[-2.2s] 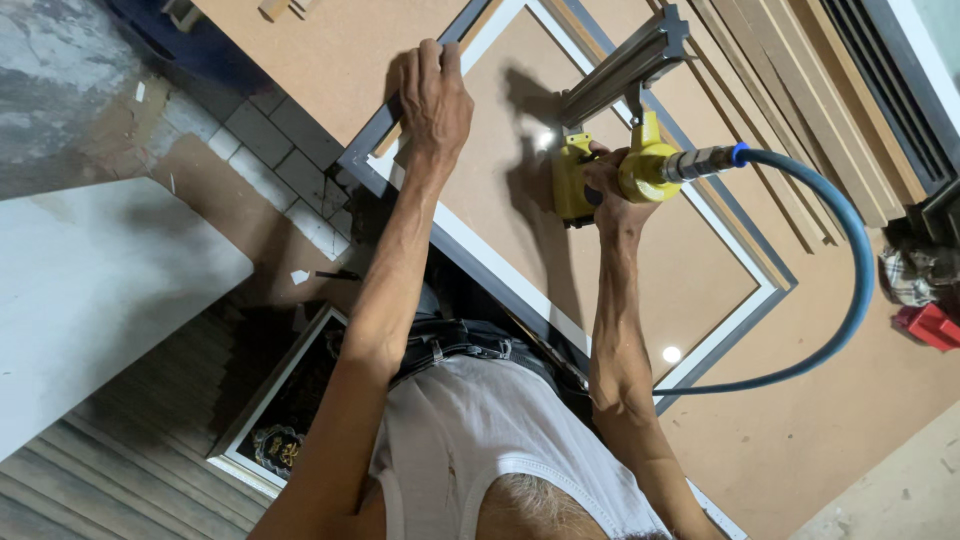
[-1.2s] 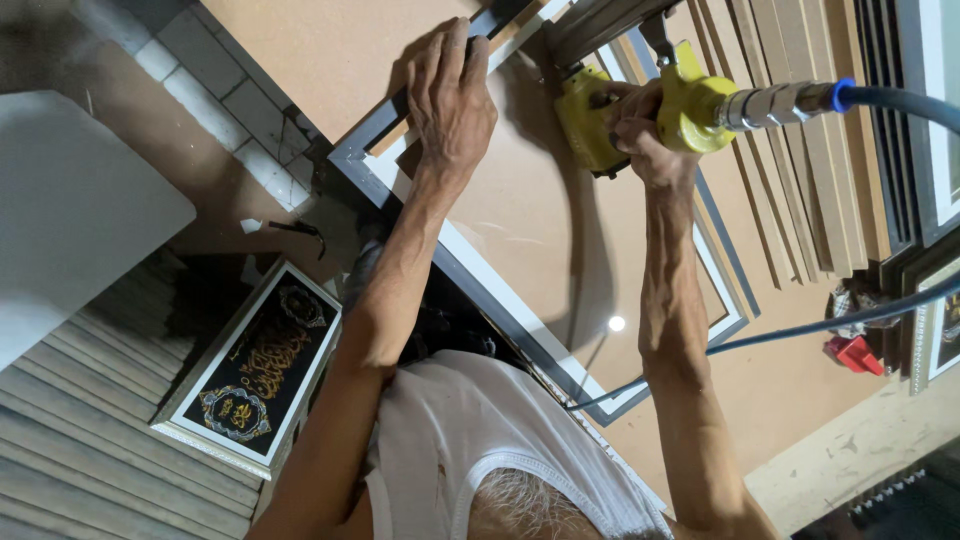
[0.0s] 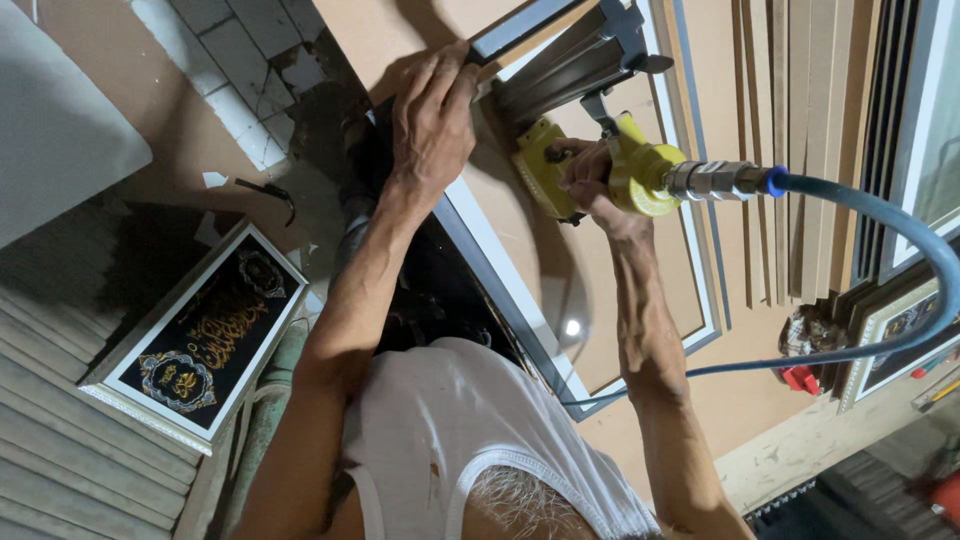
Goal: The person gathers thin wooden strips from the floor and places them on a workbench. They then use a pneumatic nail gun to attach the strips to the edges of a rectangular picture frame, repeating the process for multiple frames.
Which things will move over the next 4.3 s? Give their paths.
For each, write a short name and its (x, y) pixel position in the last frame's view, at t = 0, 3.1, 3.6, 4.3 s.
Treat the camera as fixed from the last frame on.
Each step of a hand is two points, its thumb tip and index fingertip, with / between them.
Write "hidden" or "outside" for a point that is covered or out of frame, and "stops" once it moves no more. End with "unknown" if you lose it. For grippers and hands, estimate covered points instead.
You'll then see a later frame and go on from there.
yellow pneumatic nail gun: (588, 143) (620, 451) (616, 445) (637, 451)
dark picture frame with white border: (552, 202) (515, 219) (516, 214) (510, 207)
short thin wooden strip: (487, 69) (654, 376) stops
right hand: (576, 190)/(590, 187) (631, 455)/(636, 459) (618, 453)/(620, 454) (629, 459)/(641, 462)

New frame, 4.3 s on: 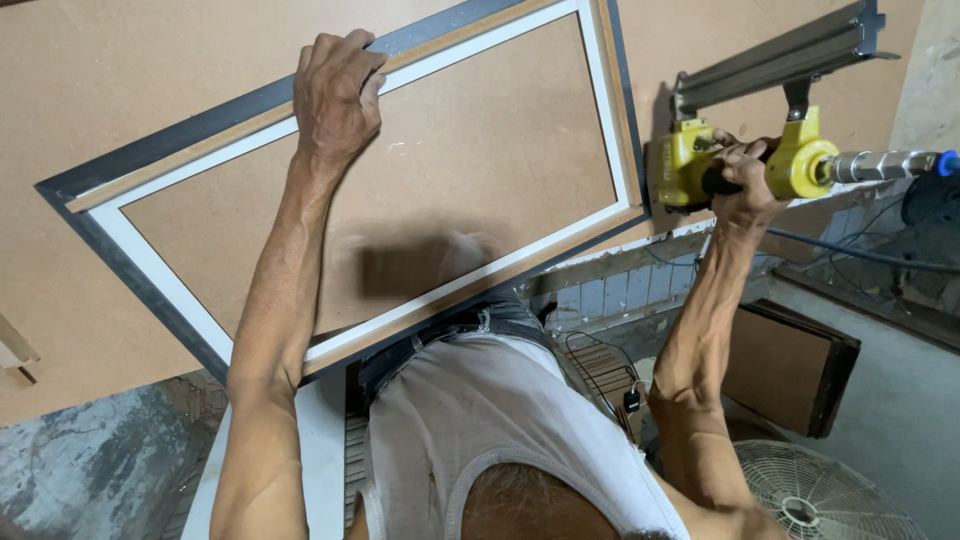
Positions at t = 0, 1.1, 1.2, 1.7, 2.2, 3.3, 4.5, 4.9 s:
yellow pneumatic nail gun: (738, 141) (606, 94) (583, 105) (483, 130) (462, 159) (349, 212) (366, 142) (369, 141)
dark picture frame with white border: (375, 187) (363, 210) (368, 207) (376, 210) (414, 195) (444, 181) (383, 142) (368, 157)
long thin wooden strip: (322, 102) (323, 108) (321, 108) (320, 110) (348, 88) (350, 86) (303, 43) (303, 43)
short thin wooden strip: hidden hidden hidden hidden hidden hidden (93, 362) (75, 389)
left hand: (381, 75)/(381, 58) (386, 84)/(389, 72) (385, 83)/(388, 72) (391, 68)/(397, 66) (375, 67)/(394, 46) (253, 132)/(252, 102) (197, 245)/(165, 236) (183, 248)/(156, 246)
right hand: (739, 158)/(757, 142) (613, 117)/(617, 113) (596, 131)/(601, 119) (510, 151)/(514, 142) (490, 170)/(494, 145) (396, 222)/(401, 213) (392, 148)/(385, 125) (400, 146)/(393, 132)

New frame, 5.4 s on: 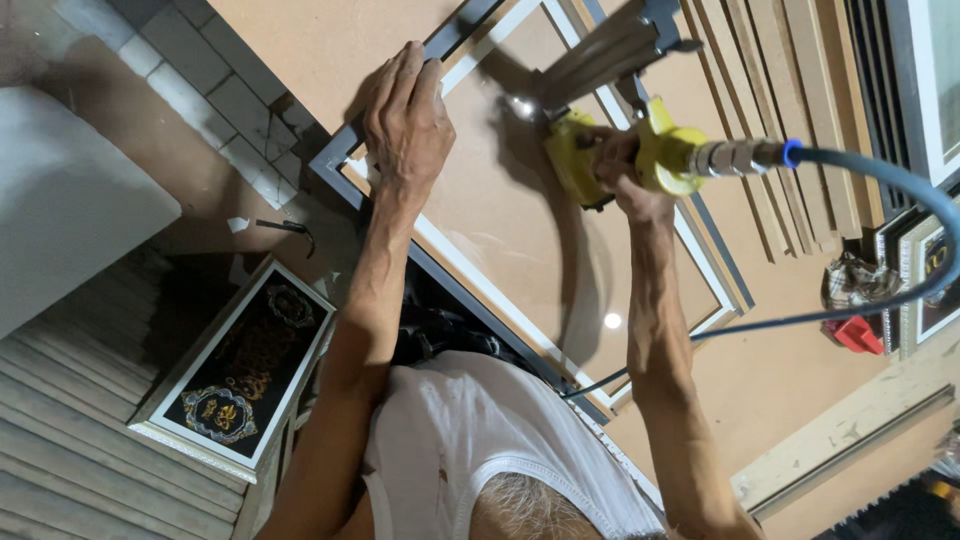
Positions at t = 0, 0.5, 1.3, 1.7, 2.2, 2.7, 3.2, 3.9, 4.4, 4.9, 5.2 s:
yellow pneumatic nail gun: (618, 132) (610, 81) (520, 153) (519, 153) (583, 234) (676, 447) stops
dark picture frame with white border: (528, 198) (519, 188) (518, 205) (520, 205) (536, 190) (526, 197) (614, 244) hidden hidden hidden hidden
dark picture frame with white border: (933, 83) (933, 83) (933, 83) (933, 83) (933, 83) (933, 83) (933, 83) (933, 83) (933, 83) (933, 83) outside
short thin wooden strip: (427, 83) (417, 69) (375, 111) (369, 115) (382, 110) (566, 141) (566, 141) (566, 141) (566, 141) hidden hidden
left hand: (433, 82)/(431, 56) (438, 85)/(439, 65) (407, 116)/(405, 98) (410, 115)/(409, 101) (389, 116)/(391, 96) (386, 60)/(389, 21) (530, 148)/(566, 64) unknown
right hand: (606, 164)/(622, 158) (599, 119)/(613, 109) (521, 197)/(532, 188) (521, 185)/(531, 175) (574, 267)/(586, 258) (697, 468)/(691, 468) (577, 394)/(549, 356) unknown

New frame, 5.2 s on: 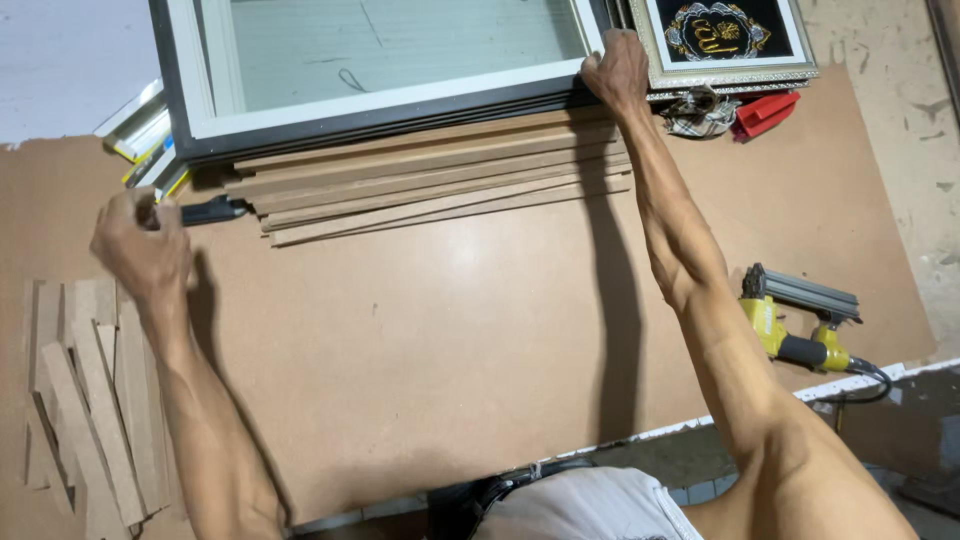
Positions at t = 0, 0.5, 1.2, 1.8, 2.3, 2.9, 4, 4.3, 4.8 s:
yellow pneumatic nail gun: (798, 333) (798, 333) (798, 333) (801, 332) (774, 324) (748, 320) (663, 323) (662, 318) (622, 330)
dark picture frame with white border: (398, 52) (396, 69) (471, 355) (469, 356) (469, 356) (469, 356) (452, 379) (460, 378) (445, 387)
long thin wooden strip: (450, 214) (450, 214) (450, 214) (446, 225) (436, 249) (464, 283) (441, 305) stops
left hand: (159, 210)/(155, 187) (156, 76)/(154, 82) (280, 431)/(256, 441) (472, 224)/(469, 201) (459, 241)/(458, 227) (472, 272)/(486, 265) (473, 297)/(475, 290) stops
right hand: (592, 40)/(596, 37) (605, 17)/(613, 46) (699, 375)/(706, 369) (808, 328)/(811, 324) (770, 321)/(787, 305) (717, 305)/(734, 302) (669, 325)/(675, 317) (674, 322)/(681, 327) (636, 343)/(642, 345)

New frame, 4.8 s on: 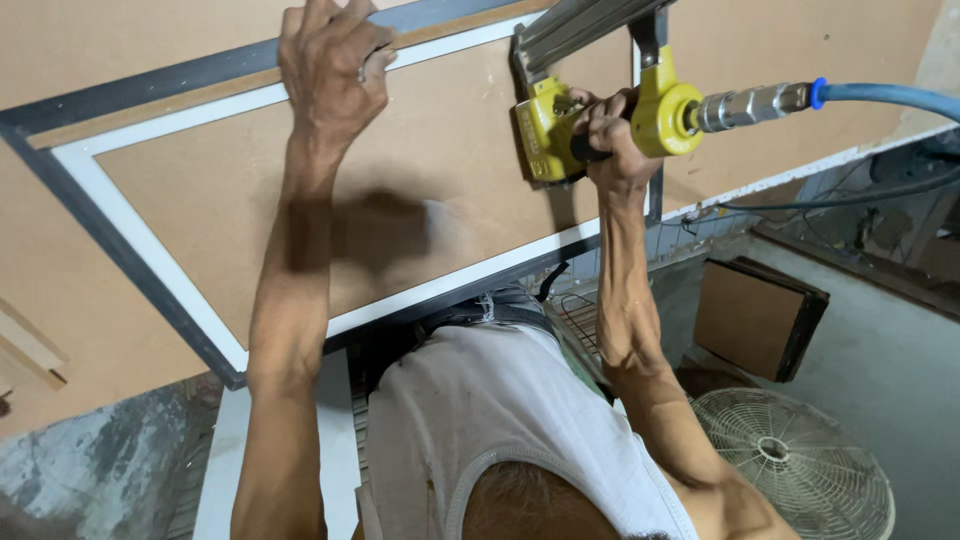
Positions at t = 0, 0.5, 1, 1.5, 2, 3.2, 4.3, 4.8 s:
yellow pneumatic nail gun: (600, 111) (529, 115) (436, 144) (345, 175) (391, 144) (358, 85) (366, 90) (246, 99)
dark picture frame with white border: (360, 183) (366, 183) (404, 172) (418, 173) (406, 157) (359, 154) (348, 182) (337, 188)
long thin wooden strip: (322, 69) (346, 55) (375, 35) (376, 43) (367, 27) outside stops
short thin wooden strip: hidden hidden hidden hidden hidden (72, 280) (180, 250) (171, 244)
left hand: (381, 49)/(382, 46) (397, 39)/(401, 40) (286, 65)/(288, 52) (234, 89)/(219, 88) (208, 64)/(213, 65) (46, 254)/(2, 246) (172, 239)/(149, 235) (180, 240)/(149, 237)
right hand: (606, 124)/(614, 128) (535, 128)/(543, 121) (446, 155)/(453, 141) (363, 193)/(366, 198) (414, 162)/(422, 153) (373, 92)/(367, 76) (391, 103)/(392, 96) (294, 107)/(271, 93)

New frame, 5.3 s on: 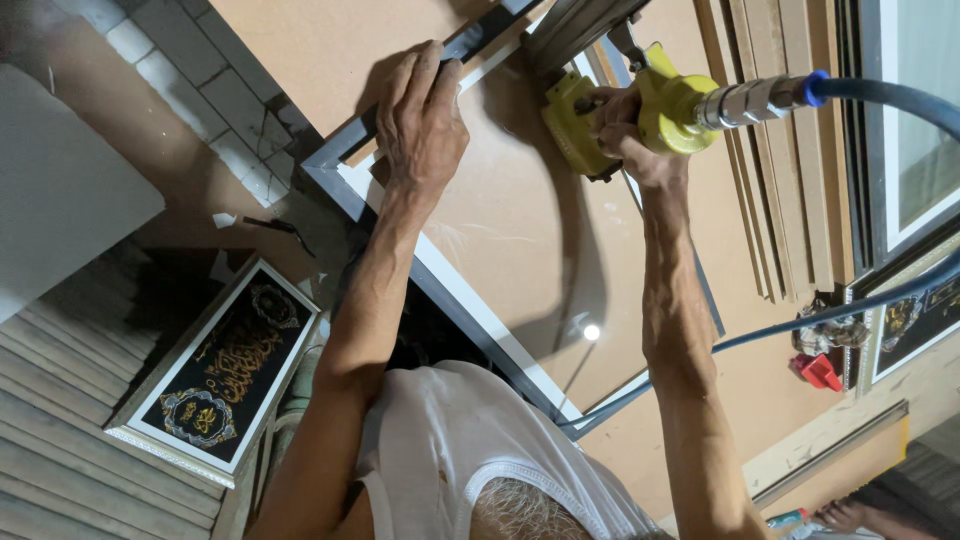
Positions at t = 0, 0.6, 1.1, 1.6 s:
yellow pneumatic nail gun: (622, 102) (625, 112) (521, 164) (534, 167)
short thin wooden strip: (438, 87) (440, 92) (421, 103) (424, 102)
left hand: (450, 81)/(451, 63) (455, 82)/(460, 59) (402, 121)/(402, 102) (401, 123)/(405, 105)
right hand: (613, 134)/(620, 125) (613, 152)/(620, 137) (522, 204)/(531, 197) (532, 207)/(540, 195)

